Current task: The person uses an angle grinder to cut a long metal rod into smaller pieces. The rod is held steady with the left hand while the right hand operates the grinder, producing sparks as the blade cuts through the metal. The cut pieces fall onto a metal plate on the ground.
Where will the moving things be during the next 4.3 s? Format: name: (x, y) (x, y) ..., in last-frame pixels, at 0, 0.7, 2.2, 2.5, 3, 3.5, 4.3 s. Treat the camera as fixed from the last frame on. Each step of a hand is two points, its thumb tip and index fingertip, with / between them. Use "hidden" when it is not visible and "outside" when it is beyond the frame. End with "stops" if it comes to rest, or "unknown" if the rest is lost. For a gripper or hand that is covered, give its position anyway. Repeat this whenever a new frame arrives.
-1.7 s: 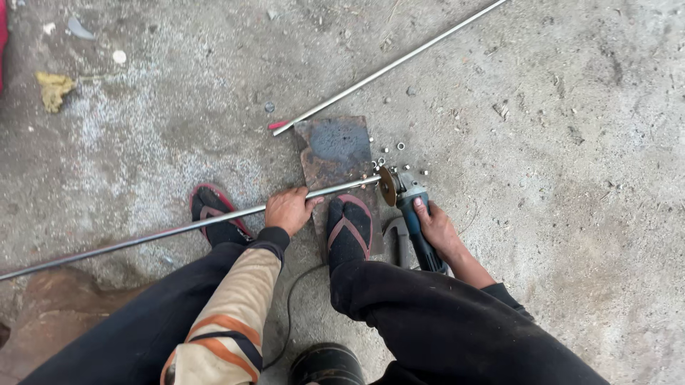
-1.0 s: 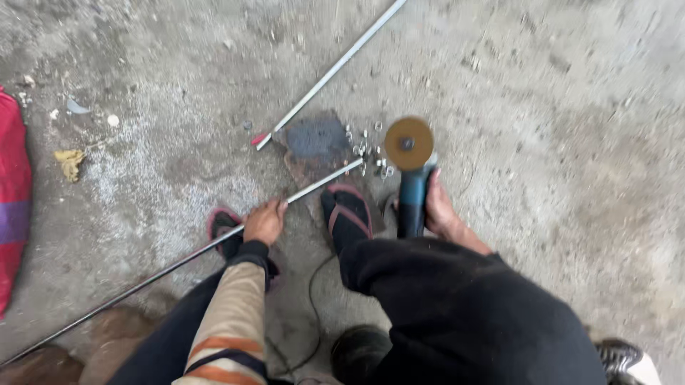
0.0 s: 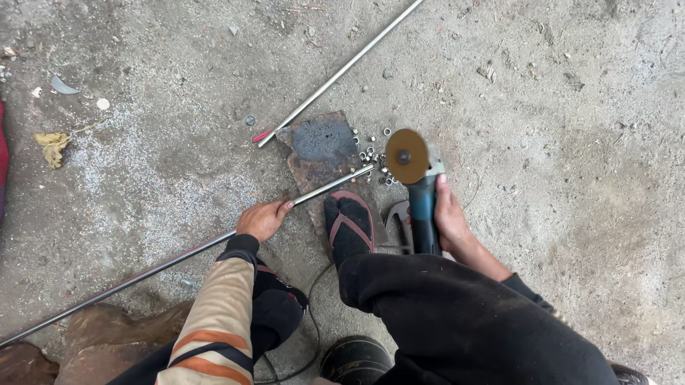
long metal rod: (201, 248) (202, 250) (234, 259) (228, 242) (216, 242) (202, 249) (198, 248)
left hand: (292, 204)/(285, 207) (294, 205)/(285, 212) (305, 217)/(294, 217) (297, 202)/(285, 206) (299, 199)/(285, 207) stops
right hand: (446, 177)/(418, 193) (411, 181)/(421, 187) (416, 190)/(426, 190) (412, 176)/(421, 183) (413, 176)/(422, 184) (421, 174)/(425, 184) (422, 170)/(426, 179)

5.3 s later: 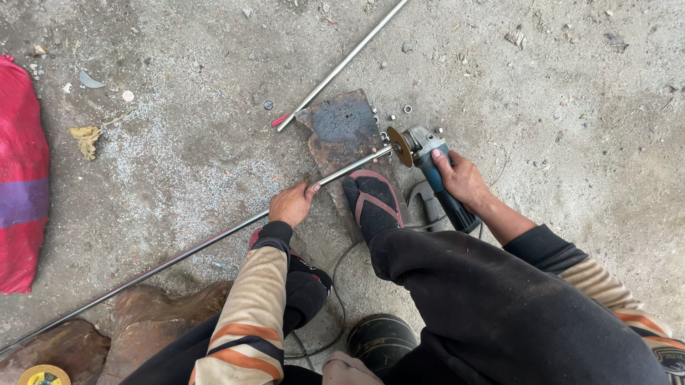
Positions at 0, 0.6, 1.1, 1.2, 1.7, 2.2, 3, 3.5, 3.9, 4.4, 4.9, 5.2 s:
left hand: (316, 185)/(305, 195) (316, 185)/(305, 194) (317, 187)/(304, 199) (317, 187)/(304, 199) (319, 187)/(306, 194) (319, 190)/(306, 195) (321, 185)/(311, 194) (324, 185)/(315, 188) (325, 188)/(316, 188) (328, 179)/(320, 181) stops

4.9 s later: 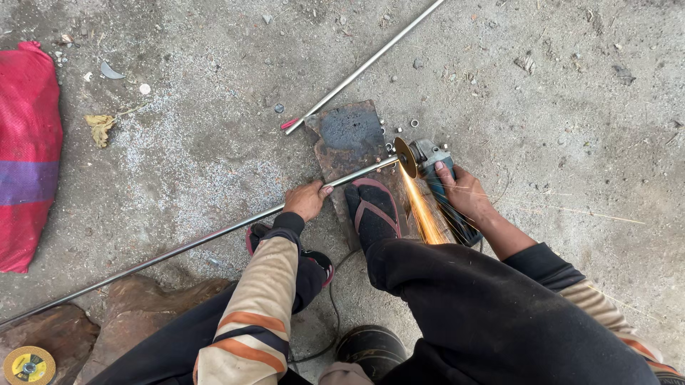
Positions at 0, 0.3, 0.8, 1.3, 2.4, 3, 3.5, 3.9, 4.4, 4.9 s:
angle grinder: (433, 180) (434, 180) (435, 181) (436, 181) (440, 181) (443, 179) (444, 183) (446, 181) (447, 185) (446, 189)
long metal rod: (214, 234) (214, 234) (215, 235) (217, 235) (224, 231) (227, 228) (230, 230) stops
left hand: (330, 187)/(321, 191) (331, 188)/(322, 191) (332, 191)/(323, 190) (332, 191)/(324, 189) (340, 188)/(327, 191) (342, 189)/(329, 188) (343, 187)/(332, 193) (343, 190)/(330, 191) stops
right hand: (439, 165)/(452, 171) (441, 165)/(455, 170) (439, 165)/(447, 178) (440, 165)/(449, 175) (445, 165)/(452, 176) (447, 164)/(453, 180) (446, 167)/(455, 183) (448, 167)/(457, 181) (449, 170)/(462, 180) (448, 174)/(460, 191)

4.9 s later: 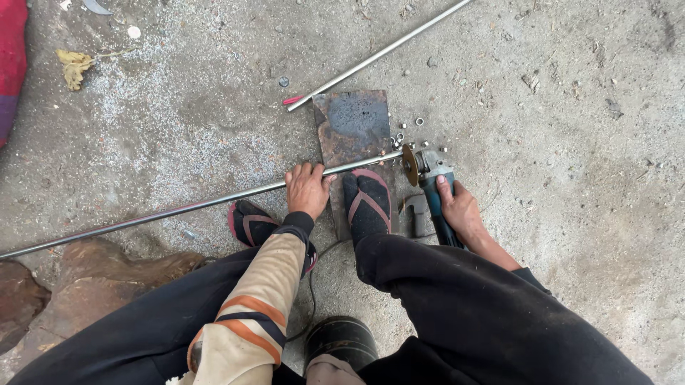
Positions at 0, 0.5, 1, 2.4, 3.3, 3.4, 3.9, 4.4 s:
right hand: (441, 177)/(446, 194) (438, 176)/(446, 188) (447, 179)/(448, 192) (443, 169)/(442, 186) (444, 167)/(447, 179) (444, 167)/(448, 179) (447, 170)/(445, 184) (444, 168)/(440, 180)

